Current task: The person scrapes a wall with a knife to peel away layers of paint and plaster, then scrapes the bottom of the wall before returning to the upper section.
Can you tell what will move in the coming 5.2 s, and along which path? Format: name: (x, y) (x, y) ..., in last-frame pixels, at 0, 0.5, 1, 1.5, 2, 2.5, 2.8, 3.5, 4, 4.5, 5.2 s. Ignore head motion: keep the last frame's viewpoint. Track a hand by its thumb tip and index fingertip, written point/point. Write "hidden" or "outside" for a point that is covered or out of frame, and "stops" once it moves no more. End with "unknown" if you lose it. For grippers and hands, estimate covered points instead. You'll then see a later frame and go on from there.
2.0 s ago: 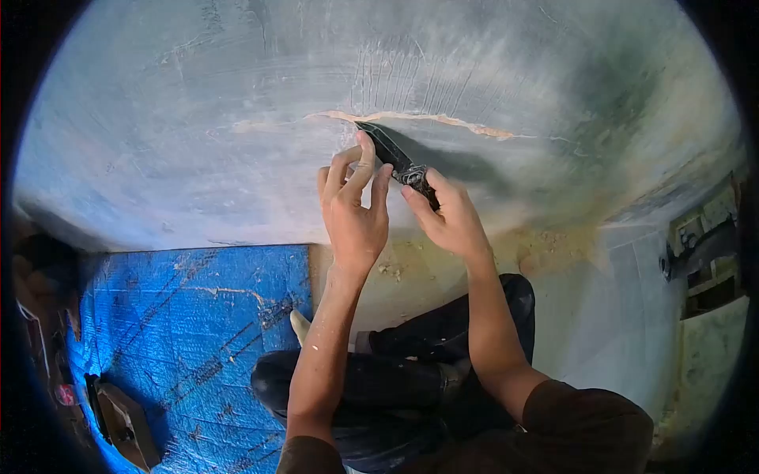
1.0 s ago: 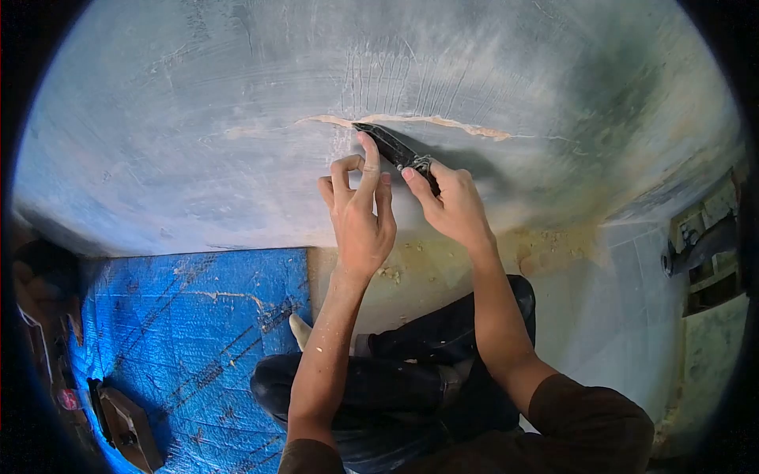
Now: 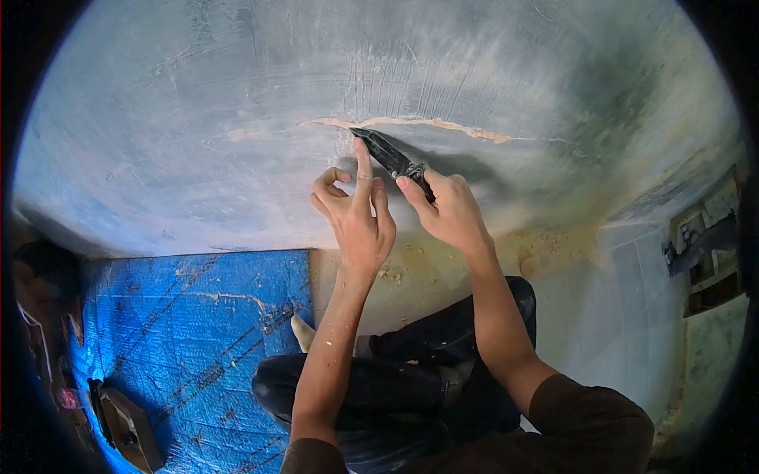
black folding knife: (396, 164) (394, 163) (397, 155) (397, 159) (401, 160) (409, 168) (421, 189) (461, 237) (592, 5) hidden hidden
left hand: (378, 185)/(363, 144) (375, 185)/(357, 141) (374, 187)/(360, 140) (373, 188)/(358, 141) (372, 190)/(364, 139) (374, 193)/(364, 148) (387, 179)/(381, 181) (417, 225)/(403, 244) (371, 229)/(374, 221) (415, 229)/(399, 191) unknown
right hand: (400, 182)/(420, 193) (398, 181)/(420, 194) (402, 173)/(422, 185) (400, 178)/(423, 190) (402, 181)/(424, 194) (412, 191)/(434, 202) (424, 213)/(441, 214) (462, 269)/(487, 246) (621, 59)/(621, 62) unknown

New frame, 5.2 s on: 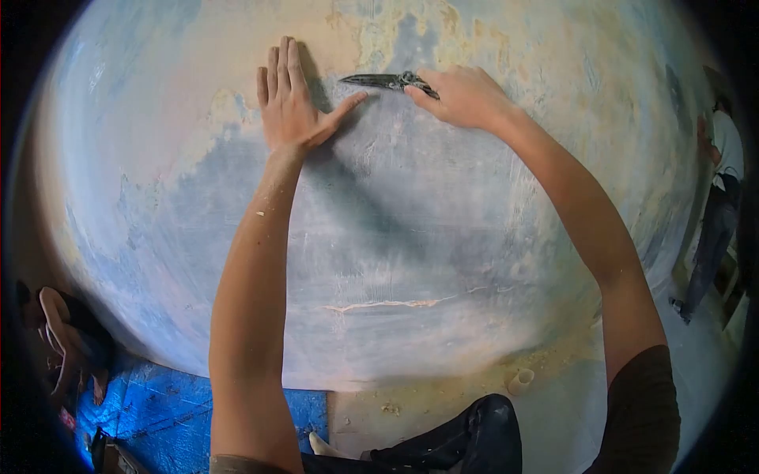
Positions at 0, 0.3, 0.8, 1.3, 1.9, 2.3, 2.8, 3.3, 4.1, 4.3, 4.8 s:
black folding knife: (396, 82) (394, 80) (392, 80) (386, 61) (394, 85) (389, 88) (385, 91) (384, 89) (389, 97) (392, 91) (394, 82)
left hand: (362, 96)/(295, 41) (357, 87)/(289, 41) (357, 89)/(289, 39) (358, 77)/(286, 35) (359, 89)/(285, 40) (358, 91)/(284, 42) (357, 92)/(286, 41) (356, 87)/(284, 37) (374, 137)/(337, 77) (383, 151)/(361, 87) (379, 144)/(361, 88)
right hand: (412, 92)/(434, 90) (409, 90)/(426, 87) (408, 91)/(426, 88) (400, 75)/(422, 74) (404, 98)/(434, 104) (400, 102)/(427, 117) (390, 104)/(420, 121) (389, 101)/(420, 115) (393, 108)/(423, 119) (399, 105)/(428, 109) (391, 95)/(440, 106)

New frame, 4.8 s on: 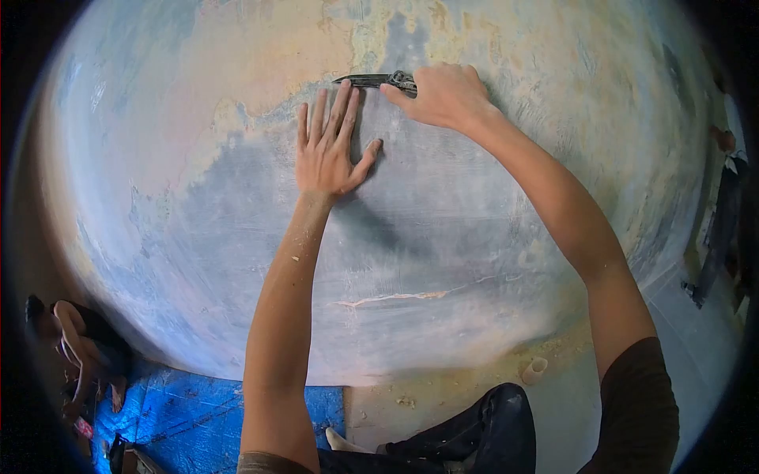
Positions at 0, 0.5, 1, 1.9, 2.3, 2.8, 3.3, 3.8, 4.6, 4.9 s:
black folding knife: (388, 81) (388, 79) (387, 80) (388, 78) (386, 72) (386, 65) (390, 82) (396, 81) (390, 68) (402, 90)
left hand: (378, 142)/(356, 89) (386, 143)/(351, 85) (389, 141)/(353, 83) (391, 140)/(352, 82) (396, 131)/(352, 73) (385, 127)/(350, 67) (393, 139)/(357, 81) (395, 136)/(362, 81) (394, 125)/(355, 66) (399, 146)/(368, 87)
right hand: (385, 94)/(435, 101) (379, 92)/(428, 97) (377, 92)/(424, 98) (380, 90)/(419, 99) (376, 84)/(420, 98) (373, 75)/(417, 87) (383, 92)/(420, 106) (387, 93)/(425, 105) (375, 77)/(418, 91) (392, 99)/(430, 113)

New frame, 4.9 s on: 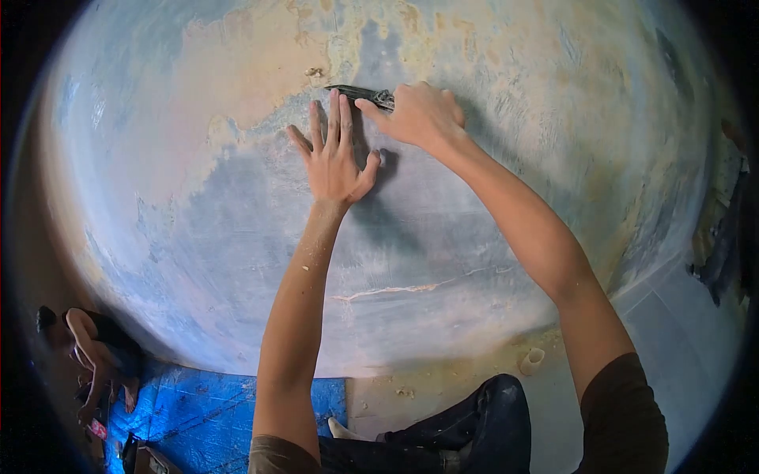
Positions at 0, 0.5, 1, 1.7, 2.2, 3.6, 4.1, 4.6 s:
black folding knife: (376, 97) (376, 85) (370, 79) (366, 72) (365, 65) (359, 65) (369, 80) (362, 63)
left hand: (377, 150)/(343, 97) (380, 140)/(341, 87) (374, 131)/(336, 78) (368, 128)/(330, 76) (365, 122)/(330, 68) (361, 121)/(324, 69) (370, 131)/(334, 79) (366, 108)/(326, 60)
right hand: (366, 107)/(406, 116) (362, 97)/(403, 104) (354, 90)/(399, 99) (353, 85)/(394, 90) (351, 77)/(393, 82) (345, 77)/(388, 84) (352, 92)/(396, 99) (348, 73)/(385, 82)

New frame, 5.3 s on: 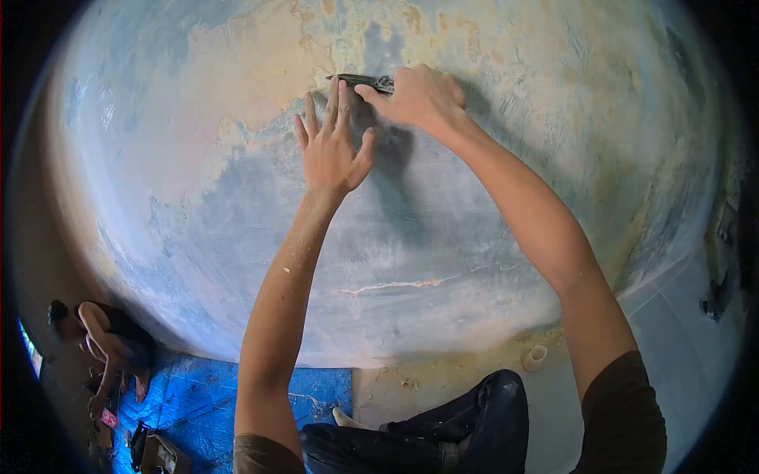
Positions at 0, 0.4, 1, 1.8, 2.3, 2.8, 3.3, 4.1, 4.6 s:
black folding knife: (378, 83) (377, 81) (371, 60) (378, 93) (370, 65) (368, 61) (365, 49) (377, 66) (373, 52)
left hand: (370, 129)/(343, 81) (373, 129)/(342, 79) (370, 108)/(334, 60) (377, 142)/(346, 91) (370, 111)/(334, 64) (370, 106)/(332, 59) (363, 87)/(327, 44) (373, 111)/(342, 61) (371, 97)/(336, 47)
right hand: (366, 94)/(406, 100) (361, 91)/(404, 98) (354, 73)/(396, 76) (369, 105)/(407, 113) (354, 76)/(397, 82) (355, 71)/(393, 81) (348, 58)/(384, 67) (363, 75)/(399, 86) (358, 60)/(394, 69)

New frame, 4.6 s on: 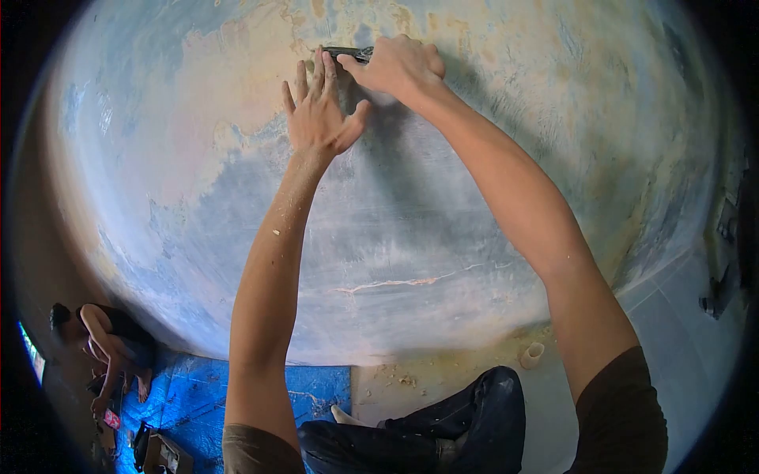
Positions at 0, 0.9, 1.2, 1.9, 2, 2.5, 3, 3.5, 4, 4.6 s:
black folding knife: (363, 55) (367, 61) (357, 42) (419, 340) (415, 363) (394, 376) (392, 377) (401, 380) stops
left hand: (362, 100)/(326, 51) (365, 108)/(330, 56) (360, 79)/(318, 36) (385, 349)/(392, 360) (391, 356)/(398, 368) (382, 363)/(383, 375) (377, 361)/(380, 373) (390, 365)/(390, 374) (395, 368)/(393, 378) (390, 365)/(389, 382)
right hand: (348, 64)/(384, 71) (351, 71)/(387, 79) (338, 51)/(375, 57) (419, 343)/(435, 355) (409, 366)/(426, 378) (394, 387)/(406, 390) (394, 391)/(405, 396) (402, 393)/(417, 399) (402, 385)/(413, 380) (426, 370)/(427, 373)

